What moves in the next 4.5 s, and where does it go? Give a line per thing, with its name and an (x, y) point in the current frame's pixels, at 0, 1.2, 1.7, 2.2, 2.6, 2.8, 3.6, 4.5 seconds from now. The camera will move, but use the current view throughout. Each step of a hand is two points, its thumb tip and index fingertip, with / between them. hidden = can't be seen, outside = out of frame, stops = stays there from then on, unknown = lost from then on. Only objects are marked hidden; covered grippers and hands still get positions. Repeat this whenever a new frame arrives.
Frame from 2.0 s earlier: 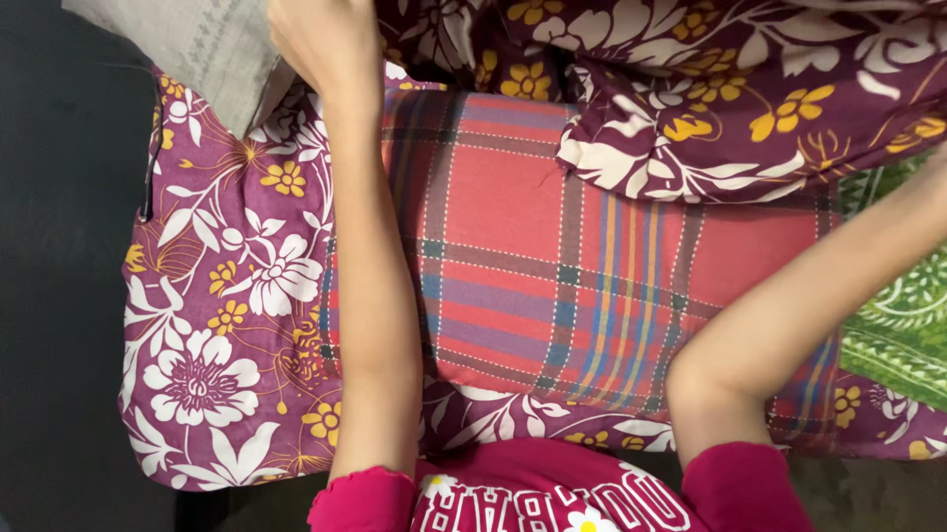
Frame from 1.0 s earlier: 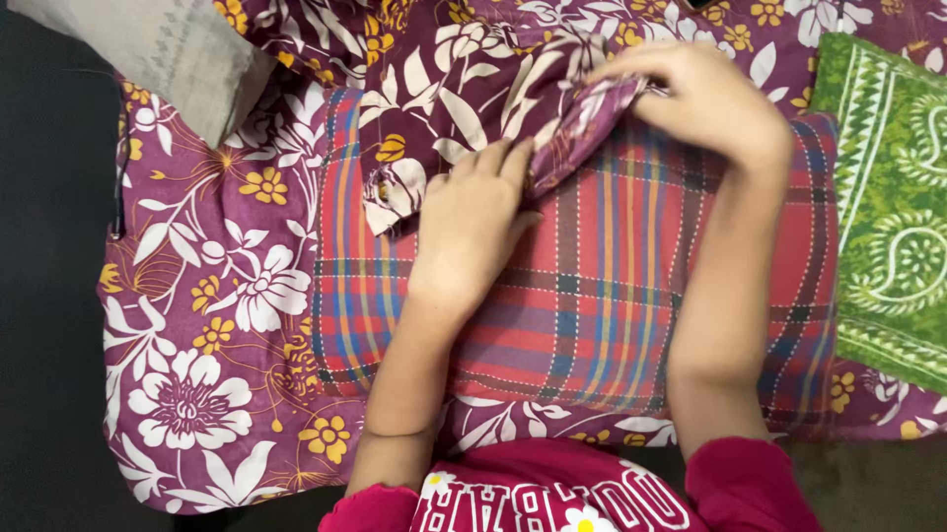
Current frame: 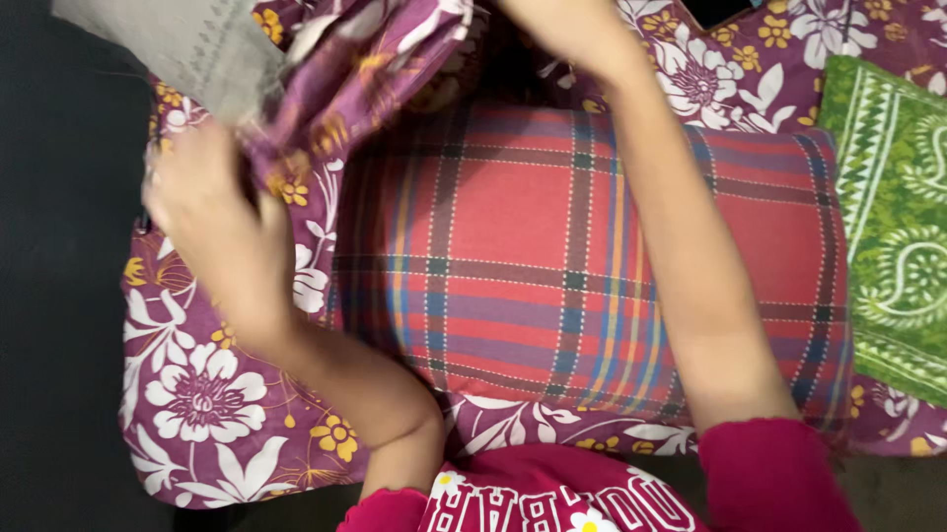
red plaid pillow: (589, 266) (670, 289) (663, 288) (670, 310) (667, 298) (669, 288) (673, 244) (669, 248)
purple floral pillowcase: (370, 74) (416, 69) (409, 65) (407, 60) (441, 24) (452, 22) (411, 56) (399, 82)
left hand: (268, 172)/(248, 125) (430, 131)/(447, 130) (398, 99)/(380, 65) (404, 76)/(387, 66) (460, 83)/(460, 80) (483, 56)/(485, 44) (374, 152)/(364, 131) (397, 173)/(400, 148)
right hand: outside (625, 156)/(661, 180) (497, 121)/(513, 110) (534, 174)/(506, 104) (509, 168)/(493, 93) (496, 153)/(479, 101) outside/(623, 2) (505, 166)/(478, 132)

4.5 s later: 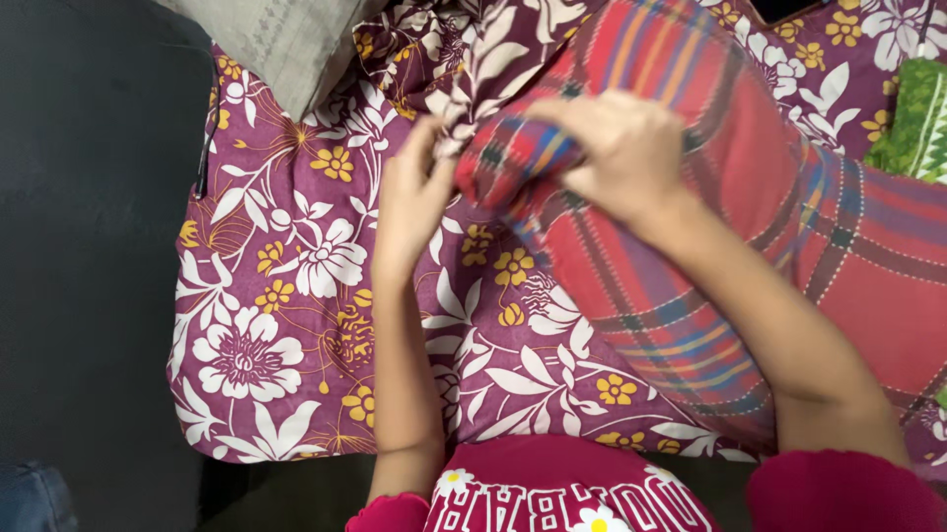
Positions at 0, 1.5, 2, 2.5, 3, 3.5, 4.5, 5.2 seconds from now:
red plaid pillow: (725, 244) (736, 240) (713, 263) (728, 251) (728, 251) (727, 244) (736, 241) (738, 251)
purple floral pillowcase: (459, 66) (439, 63) (492, 100) (496, 68) (491, 64) (480, 64) (477, 79) (495, 101)
left hand: (448, 157)/(453, 132) (533, 27)/(523, 29) (651, 45)/(657, 38) (522, 138)/(524, 121) (486, 150)/(473, 146) (455, 150)/(438, 143) (635, 32)/(588, 3) (663, 41)/(667, 31)
right hand: (557, 155)/(535, 119) (611, 69)/outside (622, 96)/(625, 75) (595, 91)/(594, 56) (582, 88)/(600, 71) (501, 233)/(481, 158) (700, 13)/outside (664, 73)/(653, 55)

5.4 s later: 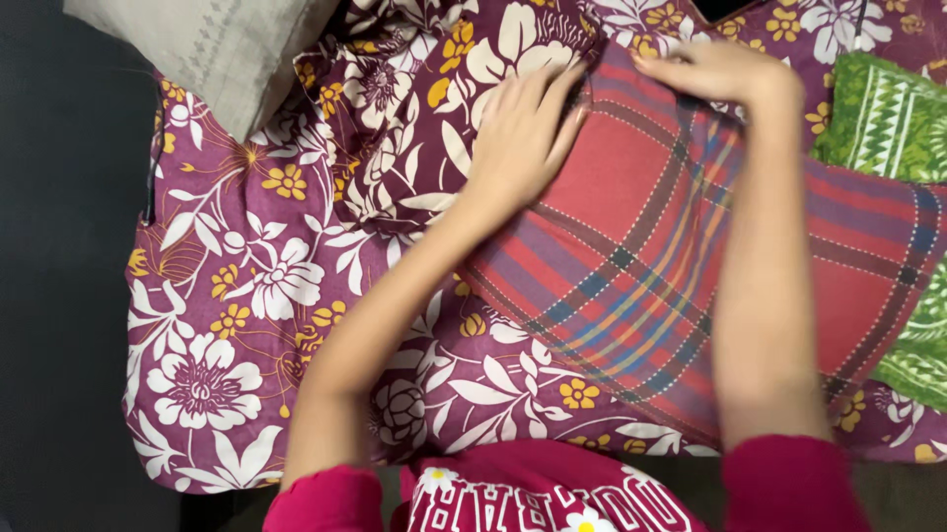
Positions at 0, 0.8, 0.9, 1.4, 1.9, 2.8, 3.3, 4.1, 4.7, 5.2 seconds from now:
red plaid pillow: (688, 244) (758, 271) (697, 288) (619, 232) (540, 280) stops
purple floral pillowcase: (436, 103) (425, 39) (426, 50) (409, 69) (409, 69) (533, 52) (530, 56) (539, 67) (528, 45) (518, 62)
left hand: (583, 112)/(574, 64) (547, 84)/(574, 68) (538, 75)/(578, 83) (491, 171)/(487, 158) (463, 64)/(434, 34) (508, 124)/(514, 119) (474, 125)/(479, 95) (496, 155)/(486, 123) (399, 120)/(384, 87) (430, 132)/(417, 127)
right hand: (650, 74)/(665, 64) (612, 63)/(629, 38) (581, 120)/(569, 119) (731, 162)/(751, 155) (653, 60)/(676, 20) (592, 169)/(612, 167) (685, 95)/(669, 79) (661, 115)/(657, 121) (504, 187)/(473, 170) (458, 191)/(437, 151)

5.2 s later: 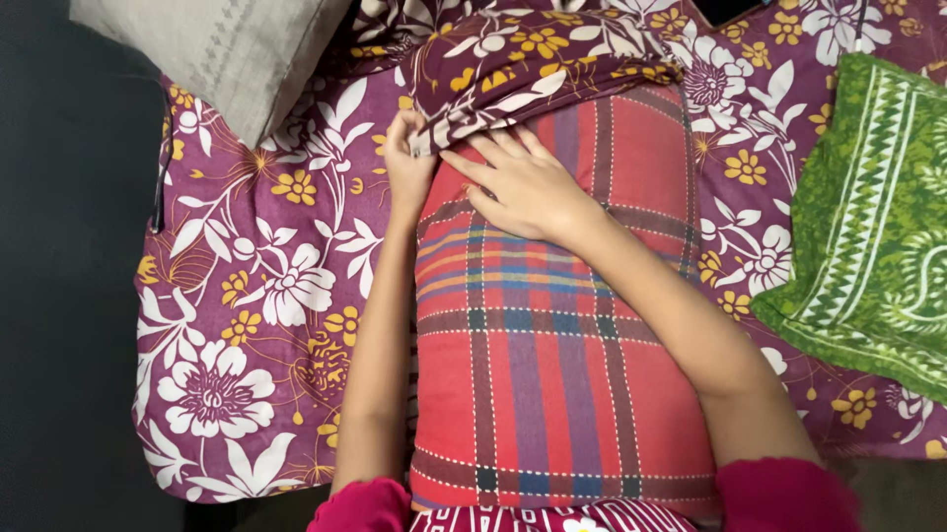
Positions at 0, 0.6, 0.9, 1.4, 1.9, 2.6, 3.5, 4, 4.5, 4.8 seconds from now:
red plaid pillow: (555, 281) (571, 275) (576, 274) (562, 276) (564, 270) (564, 270) (564, 270) (554, 254) (663, 290) (645, 226)
purple floral pillowcase: (525, 59) (523, 44) (513, 55) (553, 57) (545, 56) (549, 70) (555, 95) (536, 62) (244, 10) (469, 6)
left hand: (437, 131)/(425, 126) (472, 160)/(460, 120) (639, 46)/(635, 14) (690, 156)/(705, 141) (625, 121)/(655, 92) (417, 150)/(425, 85) (448, 198)/(452, 167) (431, 164)/(458, 165) outside (526, 257)/(482, 181)
right hand: (471, 190)/(448, 149) (655, 160)/(679, 102) (651, 170)/(687, 103) (630, 185)/(645, 144) (665, 115)/(666, 84) (698, 147)/(693, 67) (683, 203)/(649, 168) (588, 245)/(618, 128) (630, 295)/(611, 225) (678, 314)/(663, 269)

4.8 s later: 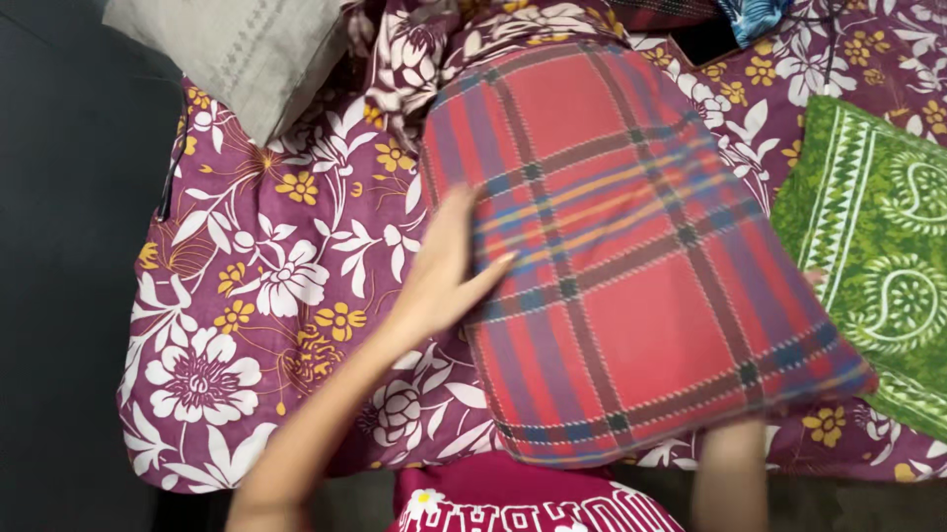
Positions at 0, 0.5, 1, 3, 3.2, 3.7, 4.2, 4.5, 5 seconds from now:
red plaid pillow: (614, 229) (534, 245) (527, 242) (527, 242) (527, 242) (527, 242) (523, 242) (521, 248) (532, 246)
purple floral pillowcase: (466, 37) (501, 51) (504, 34) (580, 57) (563, 47) (538, 29) (521, 47) (503, 62) (517, 46)
left hand: (508, 256)/(470, 186) (418, 234)/(406, 240) (495, 63)/(466, 11) (517, 121)/(517, 47) (522, 124)/(542, 69) (451, 52)/(455, 22) (410, 87)/(417, 72) (421, 155)/(429, 133) (547, 117)/(556, 89)
right hand: (651, 323)/(639, 281) (676, 367)/(655, 347) (545, 55)/(548, 36) (607, 162)/(589, 136) (607, 132)/(593, 115) (498, 140)/(487, 117) (452, 152)/(430, 112) (470, 148)/(475, 138) (631, 173)/(663, 122)

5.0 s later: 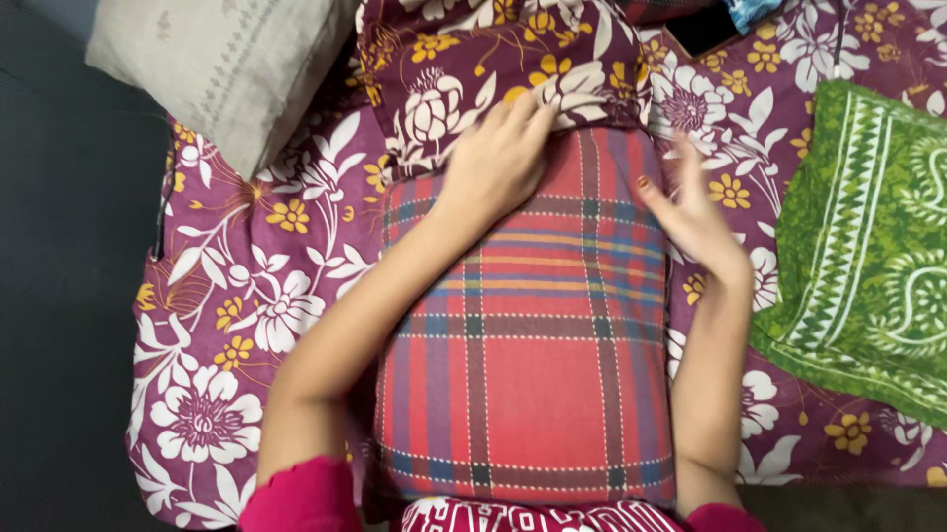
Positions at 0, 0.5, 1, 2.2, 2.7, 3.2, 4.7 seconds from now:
red plaid pillow: (525, 273) (531, 298) (514, 274) stops
purple floral pillowcase: (496, 66) (531, 87) (505, 95) (501, 77) (494, 80) (498, 54) (492, 84)
left hand: (533, 138)/(540, 108) (651, 173)/(653, 167) (413, 150)/(427, 117) (376, 148)/(388, 107) (372, 192)/(389, 138) (429, 133)/(430, 113) (382, 146)/(391, 110)
right hand: (626, 189)/(658, 132) (599, 226)/(601, 194) (569, 176)/(609, 150) (641, 156)/(620, 131) (658, 209)/(632, 156) (618, 147)/(596, 119) (637, 157)/(597, 120)

